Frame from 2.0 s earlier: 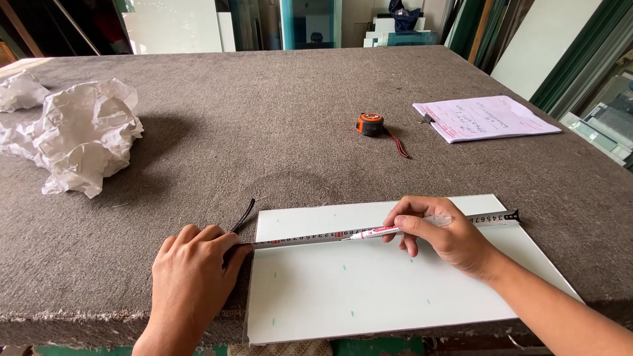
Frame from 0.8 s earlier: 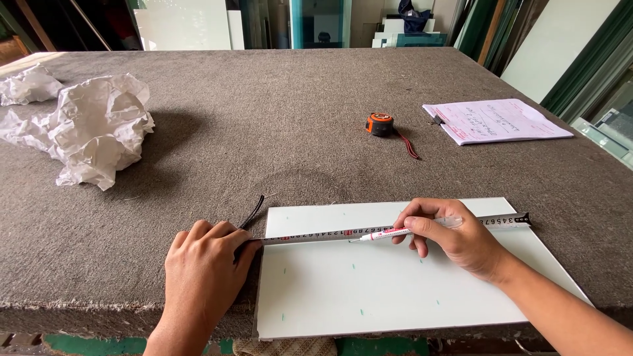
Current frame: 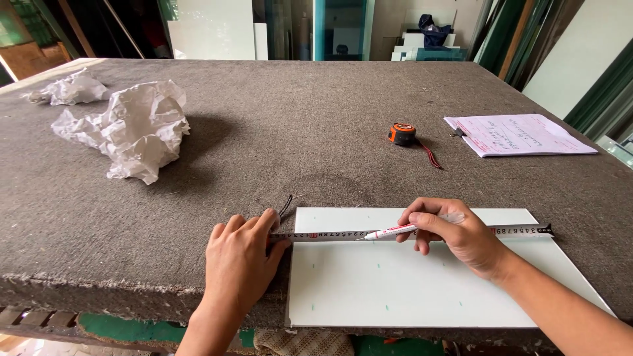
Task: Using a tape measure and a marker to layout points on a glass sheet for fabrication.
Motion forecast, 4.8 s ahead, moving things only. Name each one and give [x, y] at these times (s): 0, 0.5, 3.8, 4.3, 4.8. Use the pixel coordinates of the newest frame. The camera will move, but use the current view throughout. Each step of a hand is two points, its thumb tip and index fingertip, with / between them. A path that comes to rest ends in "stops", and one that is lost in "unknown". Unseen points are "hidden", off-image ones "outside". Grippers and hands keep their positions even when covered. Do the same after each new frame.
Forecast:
white marker pen with green band: [409, 228] [373, 226] hidden hidden hidden
red tape measure with extended blade and black strap: [390, 233] [392, 233] [404, 235] [405, 222] [402, 218]
left hand: [287, 240]/[272, 234] [282, 234]/[274, 236] [290, 241]/[273, 246] [294, 231]/[278, 238] [294, 221]/[283, 223]
right hand: [410, 217]/[402, 229] [374, 216]/[367, 228] unknown

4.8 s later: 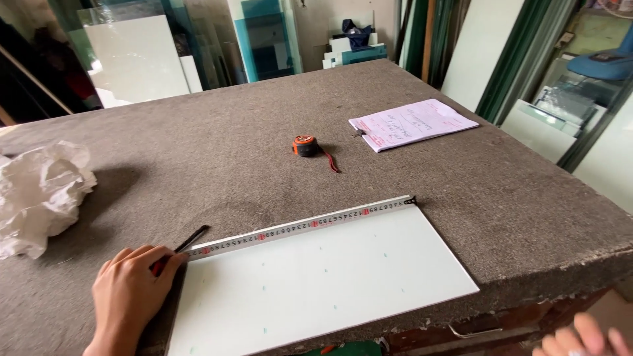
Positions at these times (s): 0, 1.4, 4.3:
red tape measure with extended blade and black strap: [299, 226] [284, 247] hidden
left hand: [184, 257]/[176, 260] [162, 274]/[160, 274] unknown

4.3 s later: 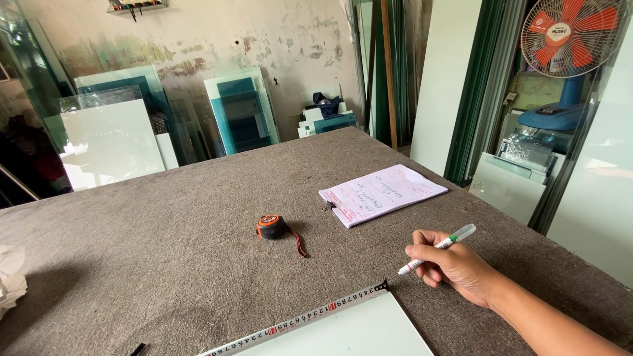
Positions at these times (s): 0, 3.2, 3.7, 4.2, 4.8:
white marker pen with green band: [437, 249] [410, 242] [413, 240] [435, 239] [429, 254]
right hand: [405, 252]/[425, 259] [391, 240]/[407, 250] [396, 238]/[401, 245] [417, 233]/[414, 245] [404, 259]/[421, 263]

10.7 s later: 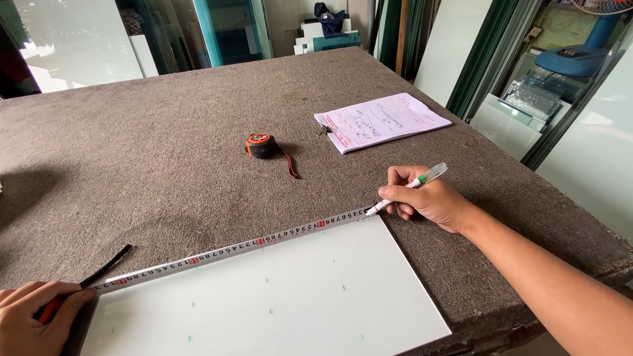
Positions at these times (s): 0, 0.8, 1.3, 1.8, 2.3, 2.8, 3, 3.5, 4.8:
red tape measure with extended blade and black strap: [244, 246] [244, 247] [244, 247] [243, 248] [243, 247] [244, 247] [243, 247] [244, 247] [263, 242]

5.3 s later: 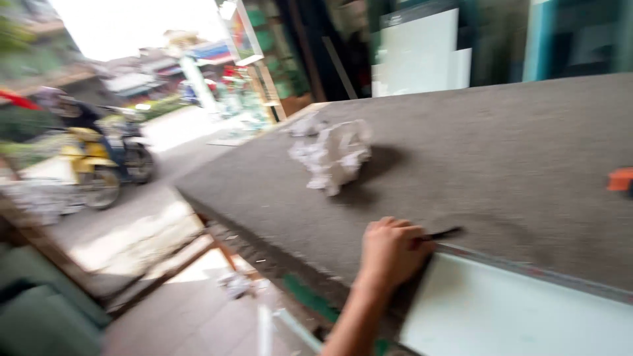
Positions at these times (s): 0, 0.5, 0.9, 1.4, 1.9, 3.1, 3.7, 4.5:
red tape measure with extended blade and black strap: [564, 278] [589, 289] [584, 283] [577, 278] [575, 278] [579, 282] [578, 281] [584, 282]
left hand: [433, 245]/[423, 241] [416, 241]/[406, 237] [429, 241]/[421, 240] [427, 236]/[421, 237] [425, 236]/[419, 236] [427, 238]/[419, 237] [426, 238]/[419, 236] [430, 238]/[425, 240]

